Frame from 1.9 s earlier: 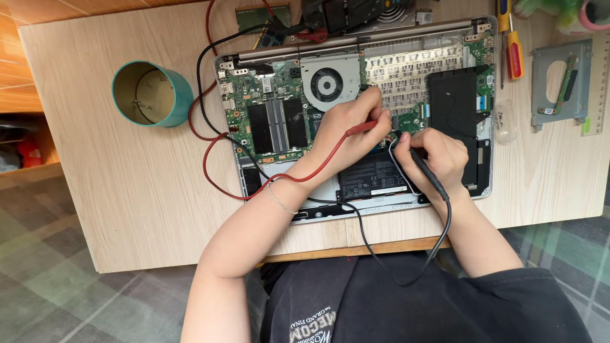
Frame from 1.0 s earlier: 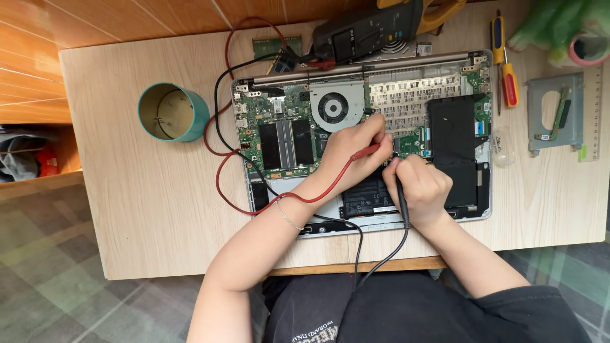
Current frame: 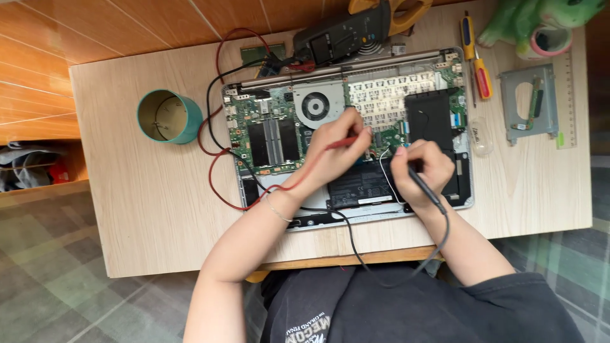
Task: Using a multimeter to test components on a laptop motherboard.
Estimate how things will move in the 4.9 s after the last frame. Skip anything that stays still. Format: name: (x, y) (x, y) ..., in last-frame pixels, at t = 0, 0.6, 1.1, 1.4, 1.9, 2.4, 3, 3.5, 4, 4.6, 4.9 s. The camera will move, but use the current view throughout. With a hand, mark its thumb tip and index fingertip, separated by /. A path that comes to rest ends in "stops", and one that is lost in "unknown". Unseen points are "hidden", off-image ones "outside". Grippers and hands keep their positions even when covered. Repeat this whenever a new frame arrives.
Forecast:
red multimeter probe: (346, 142) (365, 100) (370, 98) (372, 96) (398, 98) (402, 97) (394, 96) (396, 113) (395, 114) (392, 102) (382, 98)
black multimeter probe: (419, 181) (443, 155) (441, 156) (436, 155) (435, 155) (434, 153) (432, 155) (431, 156) (427, 155) (422, 157) (434, 161)
left hand: (371, 131)/(359, 132) (386, 104)/(379, 107) (396, 108)/(374, 108) (393, 104)/(383, 101) (403, 117)/(390, 104) (405, 117)/(392, 103) (401, 114)/(391, 101) (399, 120)/(386, 113) (400, 121)/(385, 114) (398, 120)/(395, 101) (393, 113)/(383, 104)
right hand: (399, 146)/(408, 158) (406, 137)/(411, 136) (409, 133)/(422, 142) (407, 133)/(418, 144) (404, 132)/(414, 143) (402, 132)/(413, 142) (399, 132)/(412, 144) (399, 133)/(411, 144) (398, 134)/(410, 145) (395, 137)/(408, 147) (406, 136)/(415, 146)

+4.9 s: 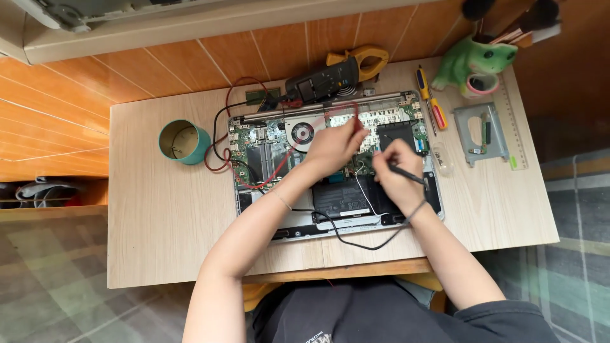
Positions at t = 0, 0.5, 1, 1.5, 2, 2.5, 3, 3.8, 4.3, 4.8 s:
red multimeter probe: (356, 124) (343, 138) (341, 148) (342, 149) (343, 152) (345, 153) (344, 152) (345, 152) (344, 153) (336, 148)
black multimeter probe: (401, 172) (444, 203) (440, 158) (416, 151) (419, 173) (407, 171) (404, 171) (378, 179) (384, 178) (407, 160)
left hand: (365, 134)/(358, 129) (348, 139)/(350, 135) (353, 146)/(350, 143) (352, 148)/(351, 144) (353, 150)/(349, 148) (356, 149)/(351, 146) (356, 148)/(351, 143) (355, 148)/(349, 142) (354, 149)/(350, 143) (350, 143)/(348, 139)
right hand: (377, 153)/(385, 161) (434, 181)/(415, 166) (427, 143)/(419, 138) (410, 146)/(410, 136) (406, 150)/(402, 161) (385, 147)/(394, 160) (384, 146)/(393, 161) (368, 152)/(375, 165) (373, 151)/(382, 165) (391, 145)/(393, 151)

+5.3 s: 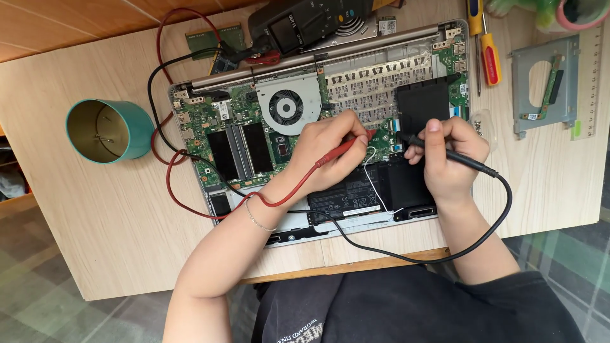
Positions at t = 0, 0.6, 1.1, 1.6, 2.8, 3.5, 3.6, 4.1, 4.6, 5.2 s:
red multimeter probe: (343, 148) (347, 155) (348, 154) (348, 153) (346, 154) (351, 153) (349, 157) (350, 159) (350, 159) (348, 152)
black multimeter probe: (450, 155) (449, 152) (441, 153) (431, 159) (448, 161) (456, 169) (454, 170) (452, 177) (449, 173) (459, 169)
left hand: (365, 140)/(356, 138) (368, 142)/(359, 140) (368, 142)/(360, 141) (367, 142)/(360, 139) (366, 144)/(360, 140) (375, 159)/(365, 152) (376, 158)/(364, 151) (377, 154)/(361, 151) stops
right hand: (431, 123)/(427, 141) (428, 120)/(424, 139) (420, 121)/(421, 143) (409, 123)/(413, 145) (426, 126)/(429, 139) (442, 159)/(432, 150) (427, 155)/(435, 150) (419, 148)/(432, 161) (413, 145)/(427, 159) (424, 142)/(437, 157)

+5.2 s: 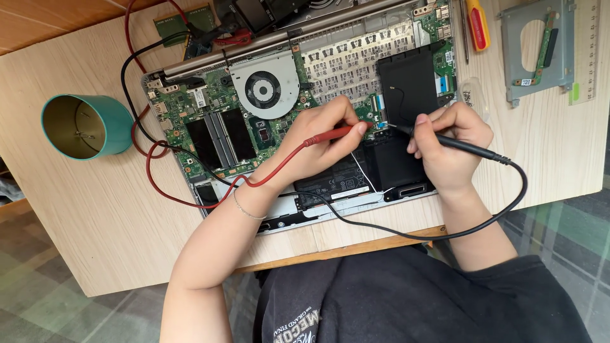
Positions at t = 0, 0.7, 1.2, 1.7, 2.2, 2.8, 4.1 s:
red multimeter probe: (336, 133) (328, 125) (350, 122) (389, 162) (389, 157) stops
black multimeter probe: (454, 144) (460, 152) (455, 174) (440, 186) stops
left hand: (365, 131)/(350, 129) (360, 124)/(345, 126) (359, 141)/(371, 105) (388, 191)/(384, 183) (394, 181)/(387, 170) (401, 189)/(400, 177) (398, 189)/(398, 173)
right hand: (417, 117)/(431, 133) (463, 128)/(451, 118) (457, 163)/(440, 144) (433, 174)/(441, 168) stops

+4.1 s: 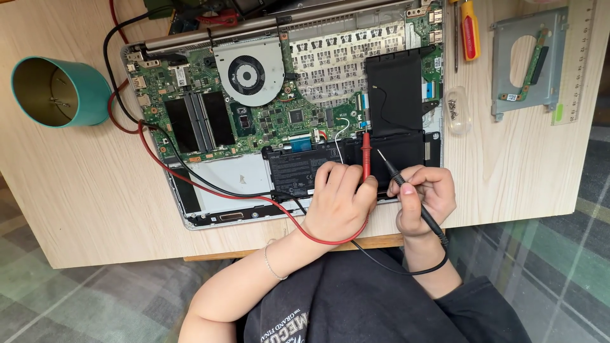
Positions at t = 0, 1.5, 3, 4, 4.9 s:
red multimeter probe: (367, 158) (302, 135) (319, 118) (367, 136) (367, 133)
black multimeter probe: (412, 195) (421, 168) (404, 135) (439, 118) (504, 120)
left hand: (372, 195)/(372, 179) (298, 138)/(290, 132) (324, 122)/(316, 117) (362, 170)/(375, 144) (365, 170)/(377, 150)
right hand: (407, 182)/(415, 178) (405, 146)/(408, 143) (388, 110)/(393, 107) (440, 93)/(442, 96) (517, 112)/(515, 107)

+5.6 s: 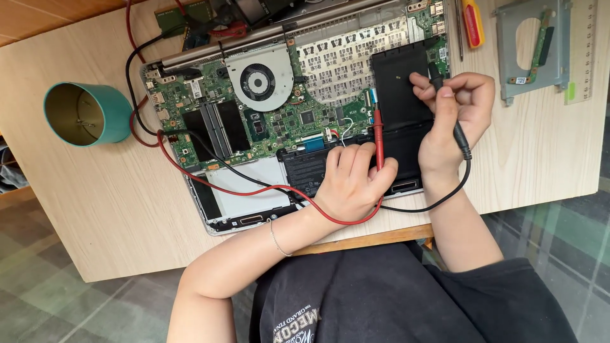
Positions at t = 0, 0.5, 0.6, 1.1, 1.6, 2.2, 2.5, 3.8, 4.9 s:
red multimeter probe: (378, 137) (377, 134) (377, 133) (375, 135) (377, 139) (376, 149) (372, 145) (334, 131) (343, 136)
black multimeter probe: (450, 110) (446, 109) (448, 109) (447, 111) (447, 113) (448, 116) (450, 122) (437, 142) (420, 165)
left hand: (376, 171)/(389, 159) (376, 167)/(392, 151) (375, 167)/(392, 152) (374, 168)/(392, 153) (373, 170)/(391, 155) (375, 182)/(384, 166) (377, 175)/(377, 158) (351, 132)/(344, 127) (362, 135)/(351, 128)
right hand: (446, 87)/(449, 89) (443, 90)/(445, 92) (444, 89)/(446, 91) (442, 92)/(444, 93) (442, 93)/(446, 89) (444, 93)/(448, 89) (447, 100)/(450, 92) (403, 119)/(422, 120) (394, 129)/(403, 143)

